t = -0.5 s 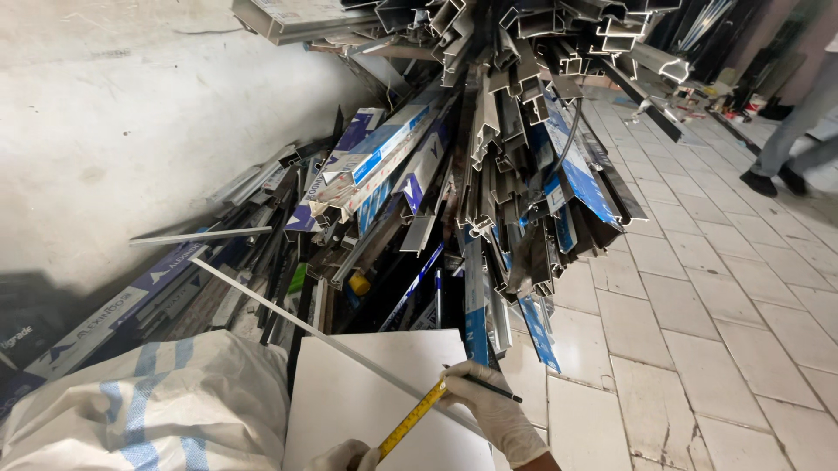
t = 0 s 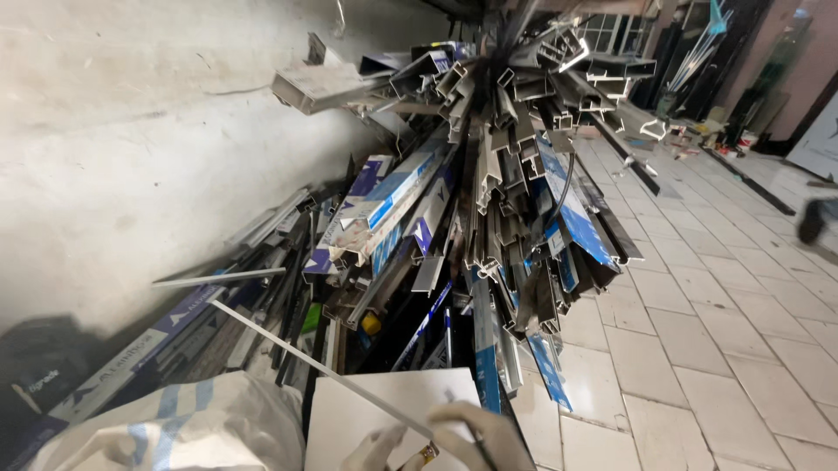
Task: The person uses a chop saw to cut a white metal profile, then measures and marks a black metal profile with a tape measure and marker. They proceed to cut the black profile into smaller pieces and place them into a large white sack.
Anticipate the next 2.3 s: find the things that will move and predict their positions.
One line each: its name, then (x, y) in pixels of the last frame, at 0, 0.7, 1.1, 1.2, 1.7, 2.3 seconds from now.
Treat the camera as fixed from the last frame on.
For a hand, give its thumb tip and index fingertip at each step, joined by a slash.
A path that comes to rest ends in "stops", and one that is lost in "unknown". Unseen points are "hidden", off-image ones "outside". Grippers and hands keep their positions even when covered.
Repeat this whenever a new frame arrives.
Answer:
yellow tape measure: (414, 462) (446, 229) hidden hidden hidden hidden
black marker: (479, 442) (798, 52) outside outside hidden hidden
left hand: (426, 446)/(407, 413) (521, 200)/(471, 137) unknown
right hand: (437, 438)/(431, 419) (703, 56)/(709, 5) outside outside unknown

